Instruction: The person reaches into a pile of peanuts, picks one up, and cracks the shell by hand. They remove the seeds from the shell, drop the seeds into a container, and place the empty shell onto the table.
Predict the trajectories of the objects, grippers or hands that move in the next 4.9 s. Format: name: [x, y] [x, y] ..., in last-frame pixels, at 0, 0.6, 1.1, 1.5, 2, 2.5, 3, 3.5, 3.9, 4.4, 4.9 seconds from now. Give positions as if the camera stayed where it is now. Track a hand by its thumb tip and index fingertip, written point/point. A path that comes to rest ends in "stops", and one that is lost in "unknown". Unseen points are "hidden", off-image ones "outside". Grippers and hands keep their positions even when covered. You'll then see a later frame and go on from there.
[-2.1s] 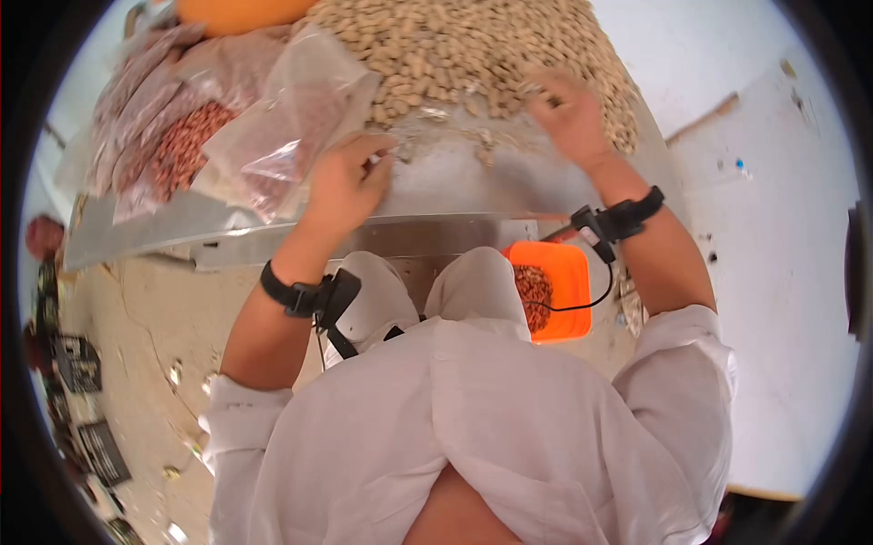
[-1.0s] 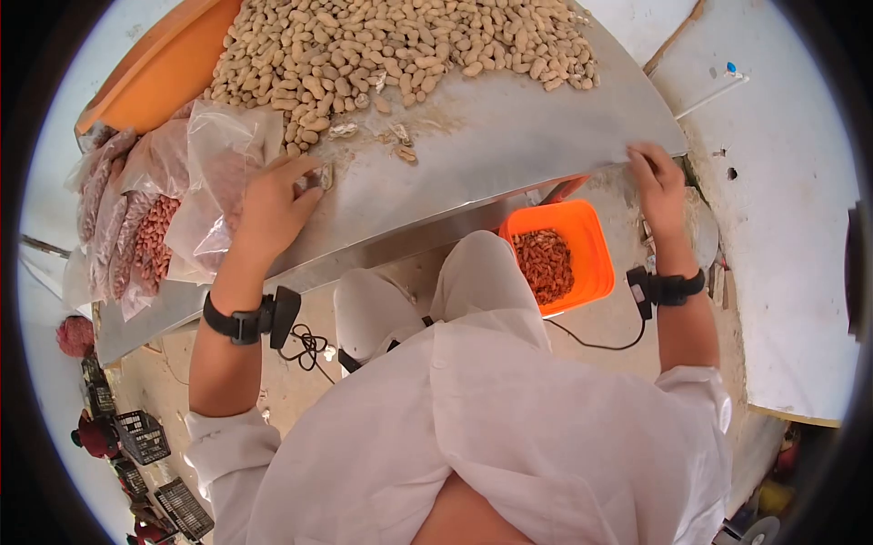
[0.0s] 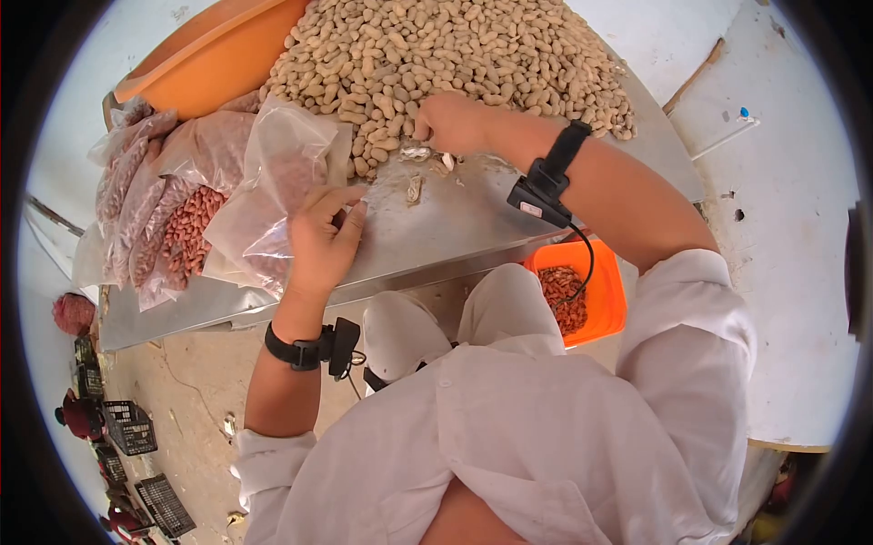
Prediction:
bunch of peanut shell scraps: [426, 159] [423, 203] [516, 193] [622, 204] hidden hidden hidden hidden hidden hidden hidden
left hand: [360, 210]/[360, 193] [363, 209]/[364, 196] [364, 210]/[365, 200] [367, 209]/[367, 198] [376, 201]/[376, 186] [413, 93]/[413, 75] [369, 74]/[377, 60] [409, 91]/[412, 78] [427, 100]/[430, 90] [443, 117]/[446, 108] [443, 119]/[446, 106]
right hand: [435, 143]/[427, 141] [421, 195]/[417, 186] [522, 185]/[515, 176] [635, 196]/[634, 186] [667, 278]/[663, 273] [665, 266]/[662, 264] [607, 113]/[606, 64] [498, 90]/[479, 48] [512, 46]/[504, 14] [506, 61]/[492, 21] [443, 70]/[424, 56]

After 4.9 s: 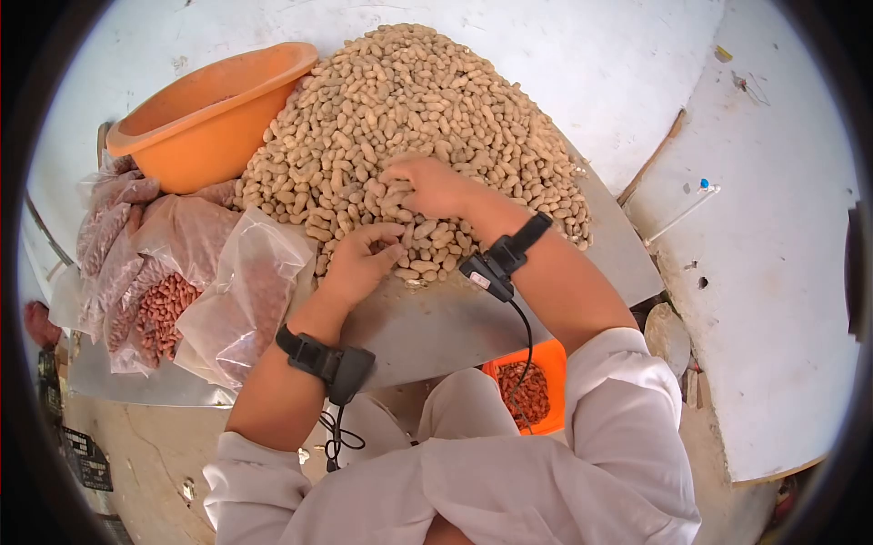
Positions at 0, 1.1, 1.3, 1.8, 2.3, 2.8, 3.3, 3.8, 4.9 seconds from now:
peanut in shell: [391, 188] [393, 205] [388, 216] [385, 220] [385, 221] [390, 211] [386, 212] stops
left hand: [401, 249]/[406, 234] [381, 223]/[377, 203] [389, 226]/[388, 211] [382, 220]/[381, 207] [379, 218]/[384, 214] [382, 213]/[385, 210] [377, 213]/[377, 207] [388, 222]/[387, 220] [377, 210]/[385, 210]
right hand: [406, 194]/[388, 177] [407, 209]/[401, 204] [399, 223]/[395, 217] [390, 229]/[386, 227] [393, 219]/[397, 224] [398, 208]/[396, 226] [399, 222]/[396, 209] [396, 227]/[398, 219] [398, 205]/[394, 220]

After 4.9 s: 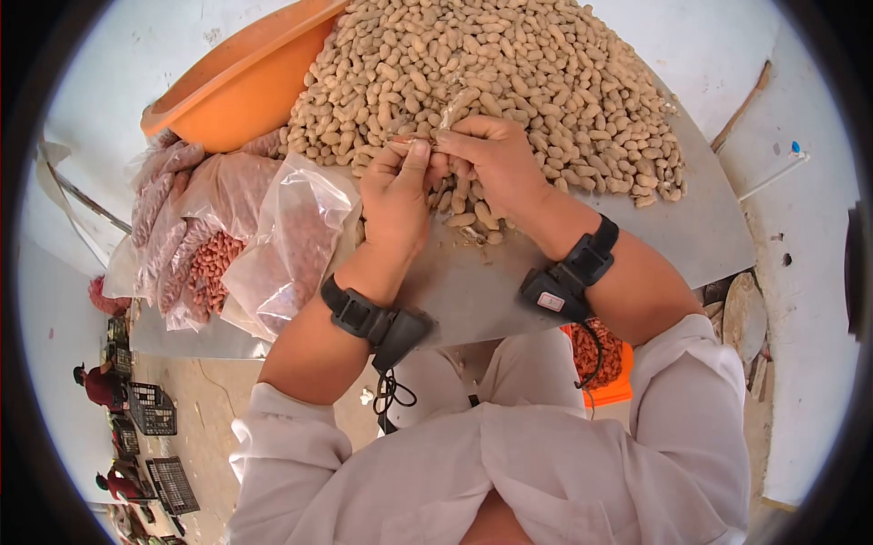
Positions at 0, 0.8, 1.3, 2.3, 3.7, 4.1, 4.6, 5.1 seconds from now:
peanut in shell: [427, 139] [433, 154] [427, 161] [674, 334] hidden hidden hidden hidden
peanut in shell: hidden hidden hidden hidden hidden [579, 130] [426, 148] [439, 150]
left hand: [419, 142]/[430, 142] [395, 147]/[414, 130] [397, 147]/[416, 134] [398, 142]/[415, 137] [399, 143]/[421, 144] [414, 148]/[431, 143] [421, 146]/[435, 147] [437, 159]/[446, 146]
right hand: [443, 135]/[441, 153] [445, 148]/[438, 138] [439, 154]/[425, 144] [684, 332]/[678, 321] [602, 176]/[601, 167] [578, 143]/[572, 133] [436, 150]/[432, 144] [454, 155]/[453, 149]

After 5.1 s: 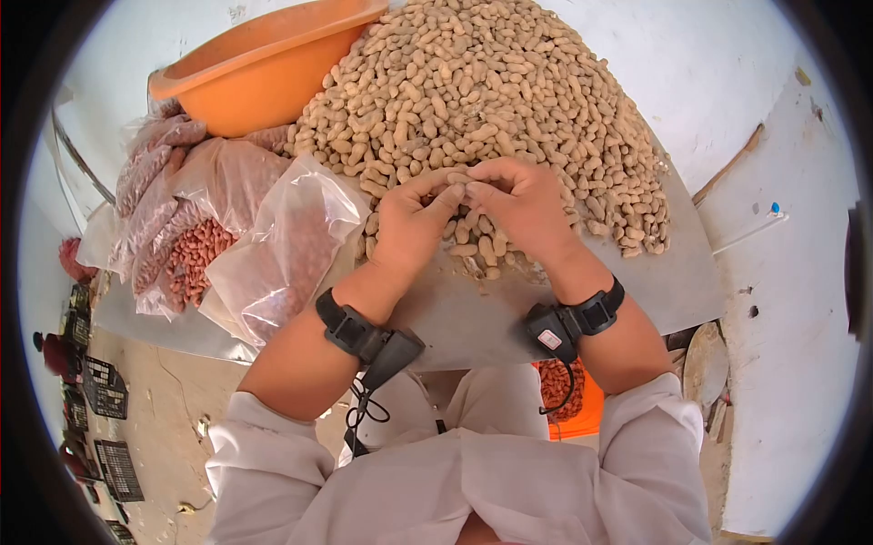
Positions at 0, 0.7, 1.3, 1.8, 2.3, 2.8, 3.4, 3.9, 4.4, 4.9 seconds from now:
peanut in shell: [460, 181] [468, 171] [448, 188] [514, 141] hidden hidden hidden hidden hidden hidden
peanut in shell: hidden hidden hidden hidden [464, 186] [463, 176] [460, 178] [464, 167] [467, 164] [454, 174]
left hand: [458, 189]/[465, 178] [456, 185]/[466, 176] [430, 172]/[450, 185] [434, 174]/[454, 173] [424, 171]/[438, 162] [459, 182]/[466, 166] [454, 177]/[465, 171] [450, 177]/[462, 174] [444, 175]/[459, 165] [440, 177]/[452, 188]
right hand: [474, 189]/[471, 182] [478, 169]/[469, 172] [469, 187]/[464, 179] [531, 135]/[524, 132] [477, 190]/[475, 180] [476, 179]/[469, 179] [471, 186]/[468, 173] [472, 178]/[464, 190] [481, 168]/[469, 176] [464, 188]/[464, 177]

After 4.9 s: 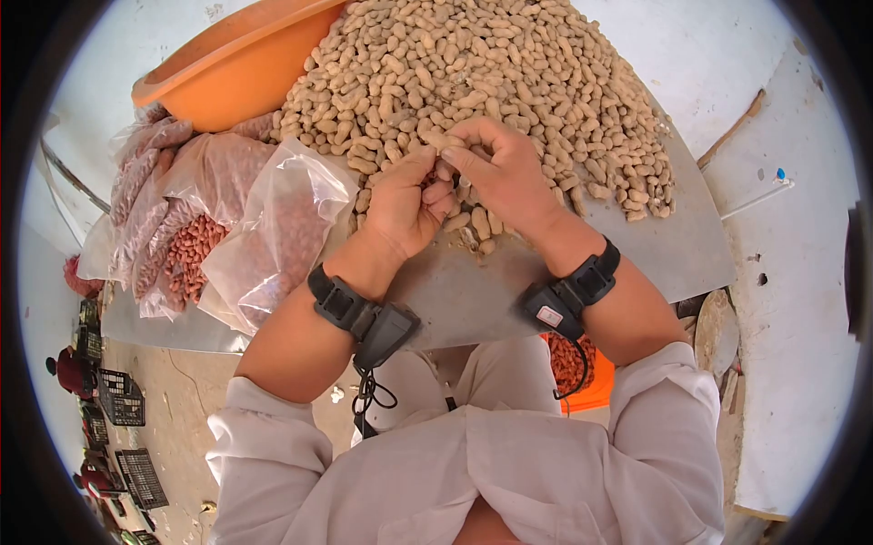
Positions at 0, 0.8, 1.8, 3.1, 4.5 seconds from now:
peanut in shell: [441, 142] [636, 348] hidden hidden hidden
peanut in shell: hidden hidden [583, 155] [441, 147] [445, 136]
left hand: [426, 146]/[439, 156] [420, 142]/[442, 132] [428, 144]/[446, 140] stops
right hand: [451, 155]/[451, 143] [646, 353]/[637, 346] [586, 166]/[585, 157] [446, 155]/[443, 157] [457, 139]/[445, 154]

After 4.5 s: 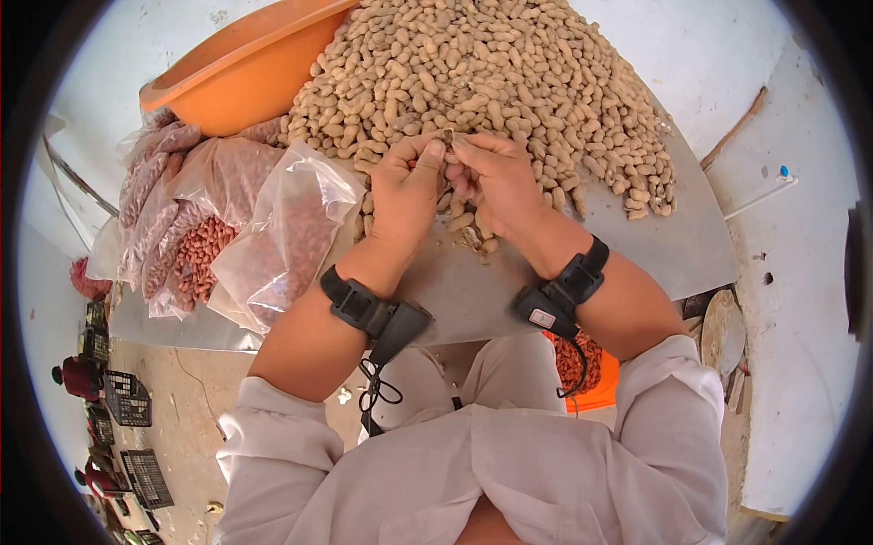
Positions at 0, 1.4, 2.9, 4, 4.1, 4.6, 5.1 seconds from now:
peanut in shell: [447, 139] [419, 158] [430, 152] hidden hidden hidden hidden
peanut in shell: hidden hidden hidden [488, 178] [488, 179] [459, 151] [456, 157]
left hand: [439, 145]/[451, 142] [414, 155]/[424, 159] [431, 152]/[431, 163] [410, 141]/[427, 134] [412, 140]/[428, 135] [466, 170]/[472, 161] [460, 170]/[460, 162]
right hand: [459, 141]/[447, 156] [443, 177]/[427, 158] [447, 153]/[441, 138] [498, 185]/[495, 177] [498, 185]/[495, 178] [464, 142]/[466, 144] [456, 153]/[452, 155]

